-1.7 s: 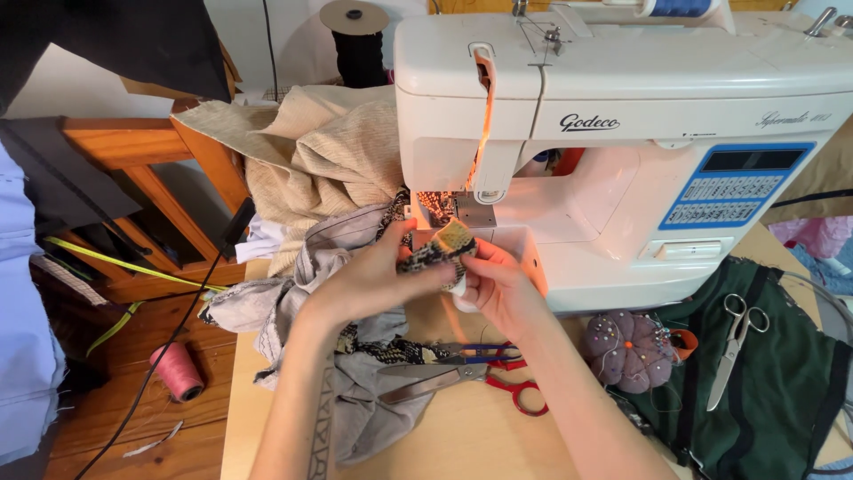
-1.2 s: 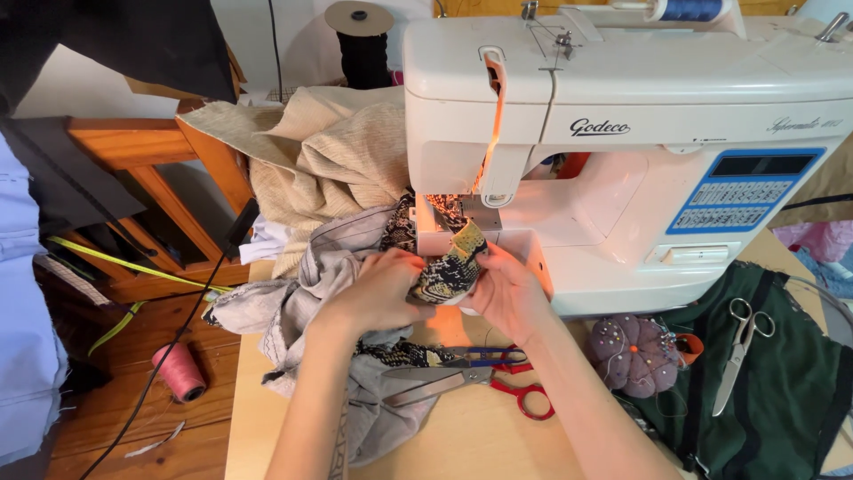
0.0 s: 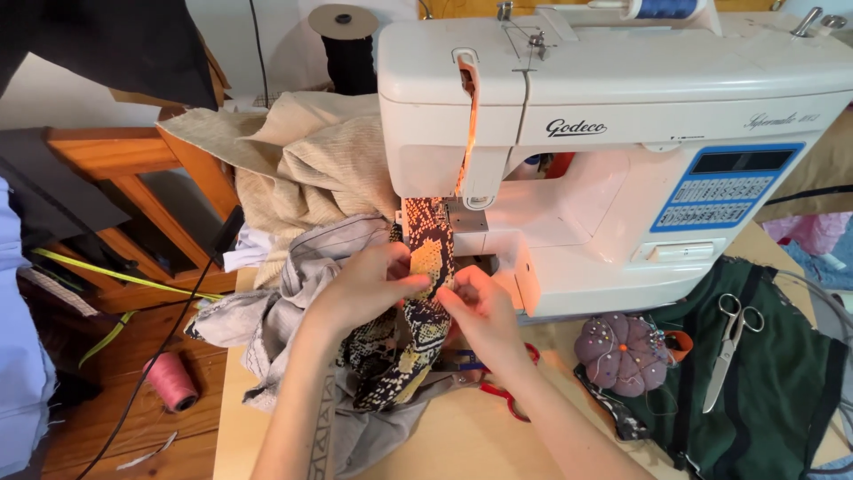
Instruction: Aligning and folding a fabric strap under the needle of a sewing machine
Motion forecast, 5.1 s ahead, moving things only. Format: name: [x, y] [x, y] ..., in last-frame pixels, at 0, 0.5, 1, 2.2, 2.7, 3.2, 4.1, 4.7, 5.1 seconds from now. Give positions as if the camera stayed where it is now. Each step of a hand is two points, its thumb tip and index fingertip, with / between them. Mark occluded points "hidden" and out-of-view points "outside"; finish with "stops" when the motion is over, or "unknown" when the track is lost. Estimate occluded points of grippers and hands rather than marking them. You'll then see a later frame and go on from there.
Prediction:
left hand: [425, 281]/[416, 277] [415, 306]/[424, 272] [434, 313]/[417, 265] [410, 325]/[410, 319] [418, 321]/[406, 325] [439, 334]/[405, 334] [424, 297]/[409, 265] [432, 305]/[407, 259] [431, 298]/[412, 251]
right hand: [436, 294]/[445, 300] [447, 298]/[443, 283] [441, 307]/[440, 311] [434, 303]/[434, 299] [439, 302]/[449, 309] [434, 302]/[452, 315] [433, 327]/[445, 312] [446, 319]/[454, 308] [448, 276]/[451, 296]

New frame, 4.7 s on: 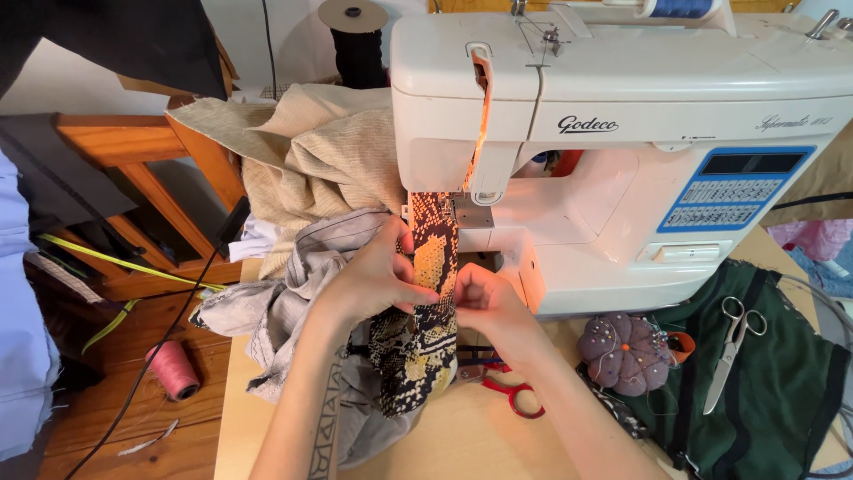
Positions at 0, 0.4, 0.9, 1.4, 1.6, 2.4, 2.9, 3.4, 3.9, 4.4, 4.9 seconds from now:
left hand: [435, 301]/[411, 254] [435, 294]/[417, 246] [442, 286]/[423, 245] [441, 246]/[420, 208] [442, 252]/[419, 212] [424, 232]/[423, 226] [435, 249]/[399, 213] [427, 248]/[402, 215] [429, 250]/[403, 228] stops
right hand: [448, 315]/[457, 305] [452, 273]/[455, 293] [442, 300]/[467, 283] [441, 298]/[441, 295] [437, 297]/[437, 297] [431, 277]/[435, 284] [435, 263]/[441, 269] [439, 243]/[444, 256] [439, 233]/[442, 253] [442, 257]/[446, 259] [429, 283]/[435, 275]

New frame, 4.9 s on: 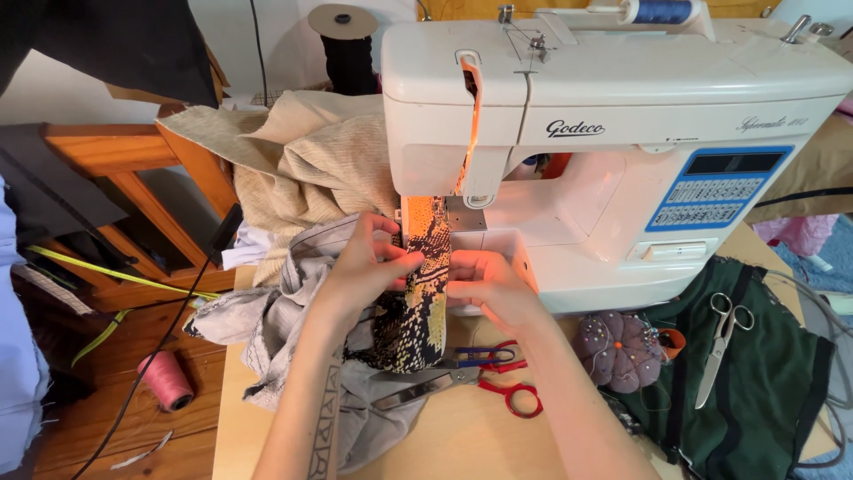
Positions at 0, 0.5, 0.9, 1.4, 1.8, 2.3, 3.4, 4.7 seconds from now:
left hand: [423, 253]/[398, 235] [426, 275]/[405, 228] [436, 271]/[405, 225] [438, 276]/[408, 224] [420, 278]/[404, 215] [431, 279]/[408, 221] [436, 270]/[419, 220] [429, 255]/[428, 229]
right hand: [423, 285]/[430, 277] [439, 293]/[443, 285] [439, 294]/[444, 286] [436, 296]/[440, 285] [435, 295]/[425, 281] [431, 292]/[431, 277] [428, 263]/[459, 287] [433, 265]/[451, 277]

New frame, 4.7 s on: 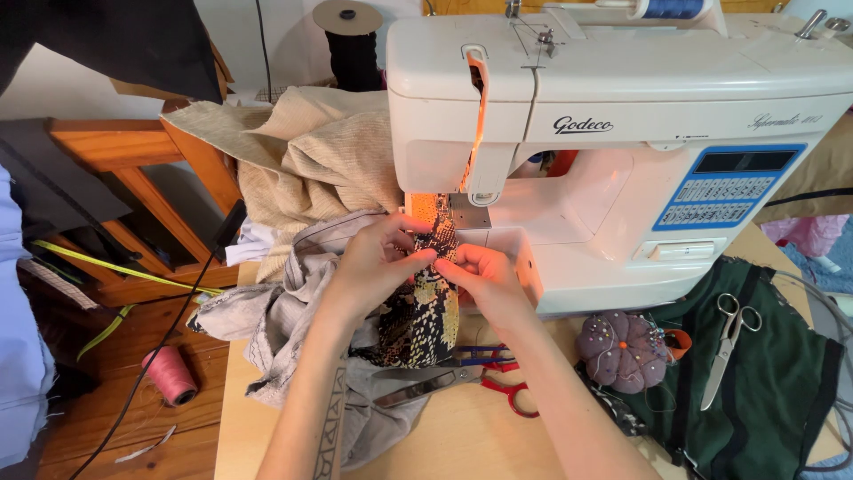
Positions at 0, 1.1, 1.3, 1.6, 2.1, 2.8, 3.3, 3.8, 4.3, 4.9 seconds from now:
left hand: [432, 253]/[431, 226] [445, 255]/[430, 221] [449, 261]/[431, 221] [450, 260]/[430, 220] [452, 263]/[434, 216] [449, 265]/[440, 210] [453, 266]/[443, 209] [461, 298]/[421, 228] [431, 256]/[430, 225] [433, 256]/[424, 216]
right hand: [436, 263]/[454, 275] [669, 173]/[665, 162] [732, 184]/[741, 153] outside outside/[815, 52] [784, 152]/[830, 108] [500, 266]/[492, 260] [440, 255]/[450, 279] [441, 260]/[451, 281] [441, 257]/[457, 281]

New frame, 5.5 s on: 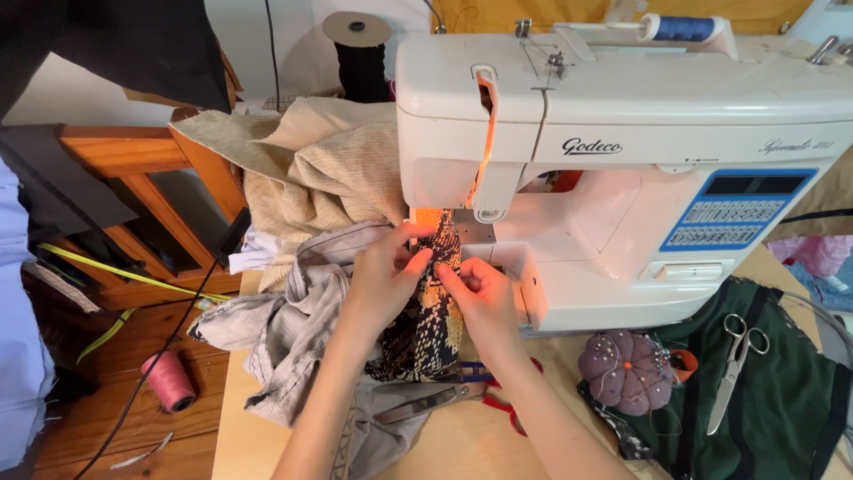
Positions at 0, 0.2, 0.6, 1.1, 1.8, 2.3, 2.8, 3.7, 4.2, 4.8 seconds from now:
snakeskin-print fabric strap: [436, 285] [435, 285] [434, 282] [429, 282] [433, 280] [437, 255] [435, 258] [438, 282] stops
left hand: [428, 252]/[435, 229] [432, 257]/[434, 234] [431, 261]/[429, 224] [436, 267]/[429, 226] [426, 250]/[421, 225] [450, 293]/[431, 288] [433, 311]/[427, 308] [410, 288]/[417, 281] [454, 283]/[445, 288] [466, 296]/[440, 289]
right hand: [440, 267]/[457, 291] [440, 262]/[458, 289] [441, 251]/[450, 279] [444, 247]/[451, 273] [454, 248]/[448, 267] [444, 289]/[446, 280] [434, 298]/[440, 299] [432, 302]/[451, 306] [440, 285]/[452, 310] [449, 276]/[446, 291]

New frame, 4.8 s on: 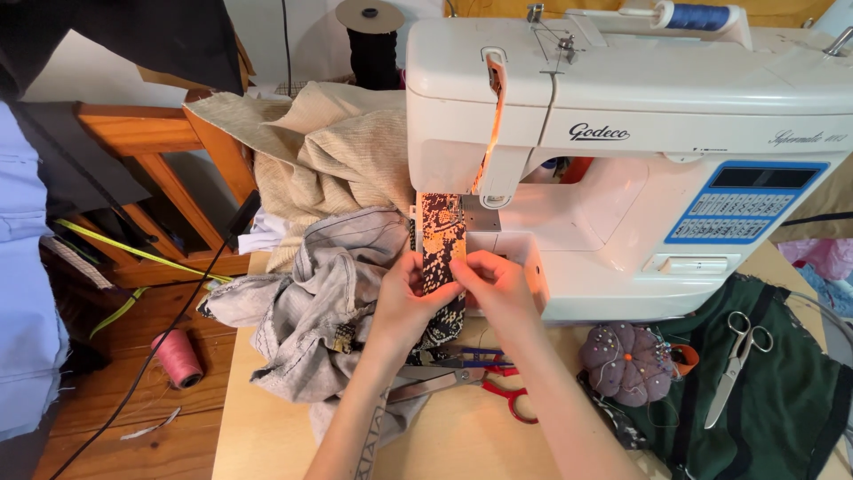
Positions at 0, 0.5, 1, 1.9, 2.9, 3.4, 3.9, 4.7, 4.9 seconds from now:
left hand: [469, 280]/[443, 273] [431, 259]/[436, 277] [448, 274]/[438, 270] [474, 301]/[440, 264] [453, 295]/[455, 288] [457, 298]/[457, 293] [452, 297]/[454, 282] [456, 295]/[457, 278] [448, 288]/[450, 268]
right hand: [452, 261]/[449, 275] [448, 266]/[450, 278] [450, 262]/[448, 275] [449, 259]/[451, 277] [448, 258]/[450, 276] [447, 259]/[451, 275] [445, 257]/[451, 274] [449, 240]/[452, 256] [449, 241]/[449, 260]

